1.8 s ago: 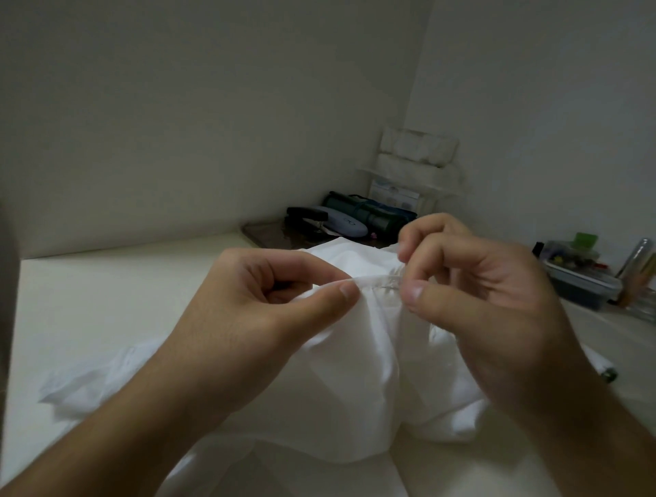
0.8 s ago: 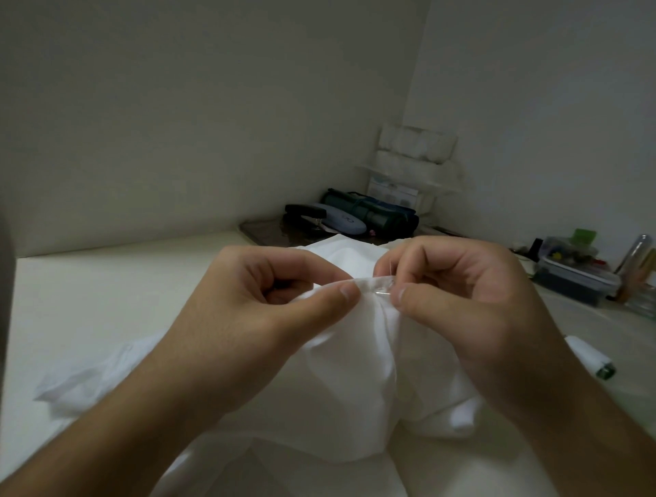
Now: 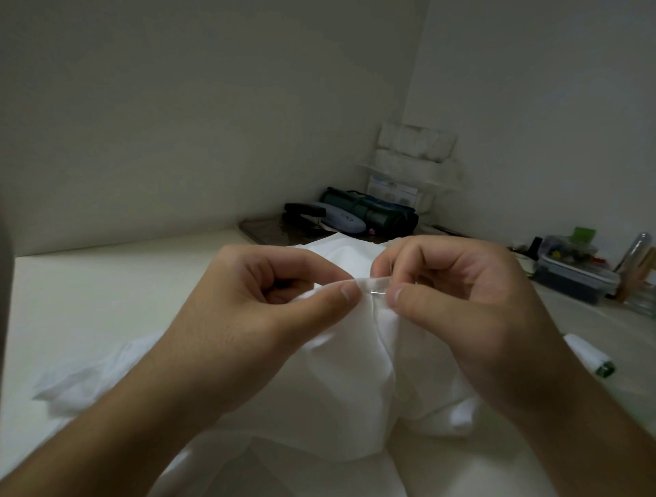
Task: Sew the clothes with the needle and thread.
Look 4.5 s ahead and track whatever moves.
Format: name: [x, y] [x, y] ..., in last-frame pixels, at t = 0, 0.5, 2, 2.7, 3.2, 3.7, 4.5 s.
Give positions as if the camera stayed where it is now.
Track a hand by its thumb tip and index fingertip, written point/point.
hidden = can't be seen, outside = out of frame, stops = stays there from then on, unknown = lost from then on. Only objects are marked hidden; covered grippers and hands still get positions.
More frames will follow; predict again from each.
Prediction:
sewing needle with white thread: [379, 293] [381, 293] [377, 298] [380, 308] [373, 297] [360, 285] [364, 288]
left hand: [365, 288]/[363, 287] [364, 289]/[363, 285] [357, 291]/[356, 301] [368, 303]/[365, 317] [367, 298]/[370, 309] [350, 287]/[353, 306] [355, 289]/[358, 309]
right hand: [388, 295]/[403, 312] [390, 297]/[406, 312] [390, 306]/[396, 312] [380, 315]/[392, 320] [375, 296]/[382, 308] [379, 292]/[389, 303] [364, 298]/[370, 300]

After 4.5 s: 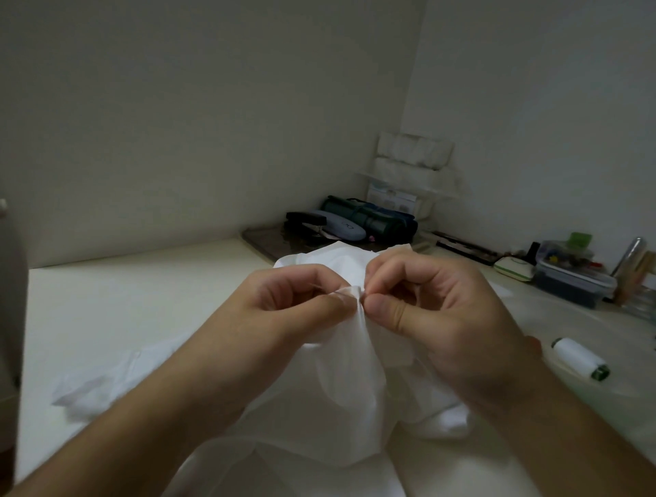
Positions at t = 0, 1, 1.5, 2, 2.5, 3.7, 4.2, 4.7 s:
sewing needle with white thread: [362, 297] [452, 217] [397, 261] [422, 262] hidden hidden [437, 257] [427, 261]
left hand: [354, 299]/[356, 318] [347, 320]/[350, 335] [336, 323]/[372, 307] [335, 331]/[369, 336] [354, 308]/[365, 336] [352, 314]/[360, 340] [350, 310]/[361, 338] [341, 305]/[352, 294]
right hand: [362, 307]/[368, 309] [442, 231]/[436, 244] [379, 316]/[364, 280] [390, 274]/[394, 288] [370, 306]/[354, 298] [405, 270]/[399, 256] [411, 262]/[411, 288] [435, 267]/[416, 289]

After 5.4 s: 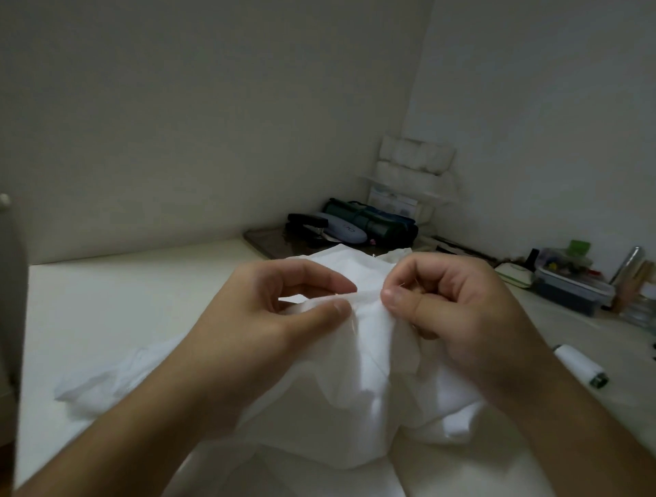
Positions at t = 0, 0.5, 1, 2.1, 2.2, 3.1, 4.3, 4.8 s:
white garment: [346, 371] [346, 369] [347, 366] [346, 362] [347, 363] [352, 350] [344, 356] [343, 355]
sewing needle with white thread: [416, 273] [421, 265] [430, 260] [432, 258] [429, 259] [438, 255] [436, 258] [432, 257]
left hand: [349, 307]/[353, 293] [355, 292]/[343, 306] [351, 286]/[340, 299] [330, 276]/[326, 289] [329, 276]/[327, 290] [333, 288]/[334, 267] [330, 271]/[315, 278] [318, 280]/[330, 253]
right hand: [380, 296]/[387, 311] [396, 294]/[396, 307] [396, 288]/[397, 301] [403, 276]/[401, 296] [394, 276]/[401, 297] [412, 269]/[412, 292] [409, 272]/[407, 293] [406, 272]/[405, 296]

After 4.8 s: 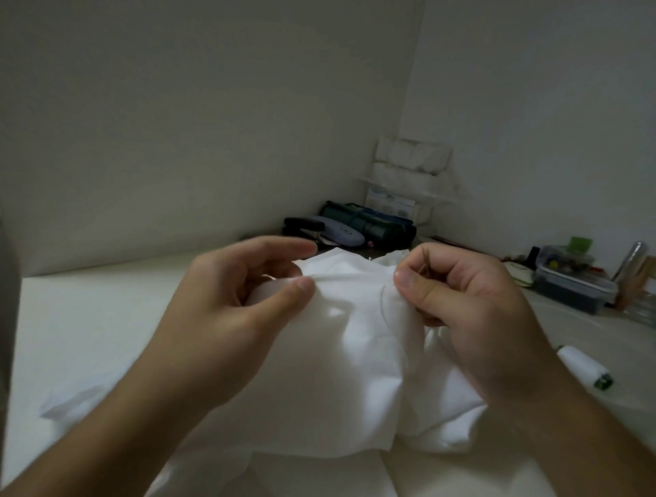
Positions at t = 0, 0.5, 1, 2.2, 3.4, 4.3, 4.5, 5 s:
white garment: [335, 365] [346, 372] [349, 374] [344, 376] [345, 377] stops
sewing needle with white thread: [425, 260] [418, 268] [401, 275] [403, 277] [377, 307] stops
left hand: [308, 288]/[320, 259] [387, 292]/[371, 314] [371, 292]/[377, 324] [352, 295]/[361, 319] [348, 301]/[366, 313] [354, 301]/[370, 319] [355, 303]/[366, 322] [356, 304]/[364, 323]
right hand: [399, 276]/[398, 301] [389, 286]/[391, 307] [356, 344]/[369, 316] [408, 283]/[380, 277] [387, 316]/[407, 331] [389, 313]/[396, 336] [387, 314]/[400, 338] [387, 315]/[401, 340]

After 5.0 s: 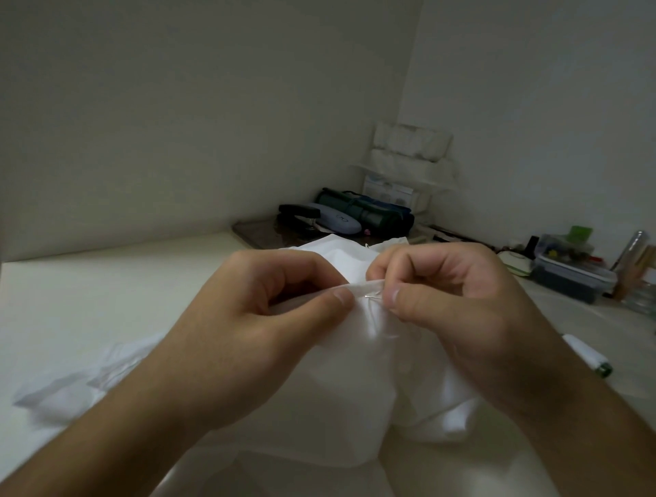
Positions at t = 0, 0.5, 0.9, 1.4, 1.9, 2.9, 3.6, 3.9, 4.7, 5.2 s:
sewing needle with white thread: [374, 296] [373, 299] [370, 304] [374, 302] [375, 303] [362, 284] [358, 281] [351, 273] [348, 301] [461, 201]
left hand: [350, 287]/[358, 307] [353, 290]/[355, 311] [353, 293]/[353, 310] [345, 292]/[348, 313] [348, 293]/[347, 322] [352, 282]/[354, 314] [346, 278]/[349, 306] [340, 271]/[339, 299] [368, 301]/[360, 323] [355, 309]/[349, 330]
right hand: [383, 300]/[398, 326] [378, 303]/[402, 328] [377, 304]/[394, 325] [387, 304]/[397, 323] [386, 307]/[395, 320] [377, 275]/[373, 306] [369, 297]/[364, 295] [372, 297]/[365, 295] [354, 308]/[354, 303] [430, 225]/[421, 235]

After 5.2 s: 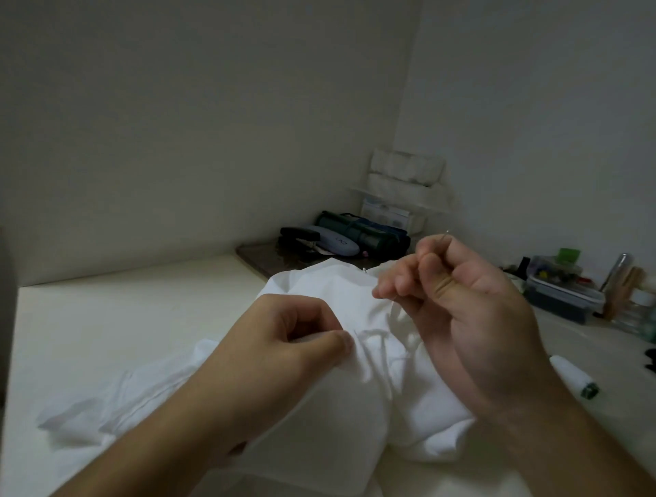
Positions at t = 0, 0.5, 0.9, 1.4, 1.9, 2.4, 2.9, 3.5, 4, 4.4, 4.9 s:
white garment: [333, 397] [331, 391] [332, 390] [333, 393] [332, 394] [332, 395] [332, 395] [330, 395] [330, 390] [331, 388] [332, 377]
sewing needle with white thread: [446, 237] [386, 288] [412, 268] [416, 269] [420, 269] [394, 291] [408, 276] [423, 260] [422, 266] [421, 272] [420, 279]
left hand: [353, 334]/[347, 354] [342, 311]/[336, 339] [342, 306]/[349, 295] [354, 316]/[360, 329] [351, 316]/[358, 330] [350, 317]/[359, 333] [349, 318]/[356, 335] [347, 314]/[352, 337] [334, 312]/[349, 309] [331, 320]/[352, 299] [332, 301]/[327, 301]
right hand: [419, 258]/[411, 267] [373, 329]/[366, 322] [384, 289]/[386, 297] [416, 274]/[414, 264] [386, 290]/[392, 306] [359, 316]/[362, 323] [385, 296]/[377, 281] [406, 278]/[406, 296] [425, 292]/[416, 304] [374, 300]/[355, 300] [389, 287]/[389, 310]

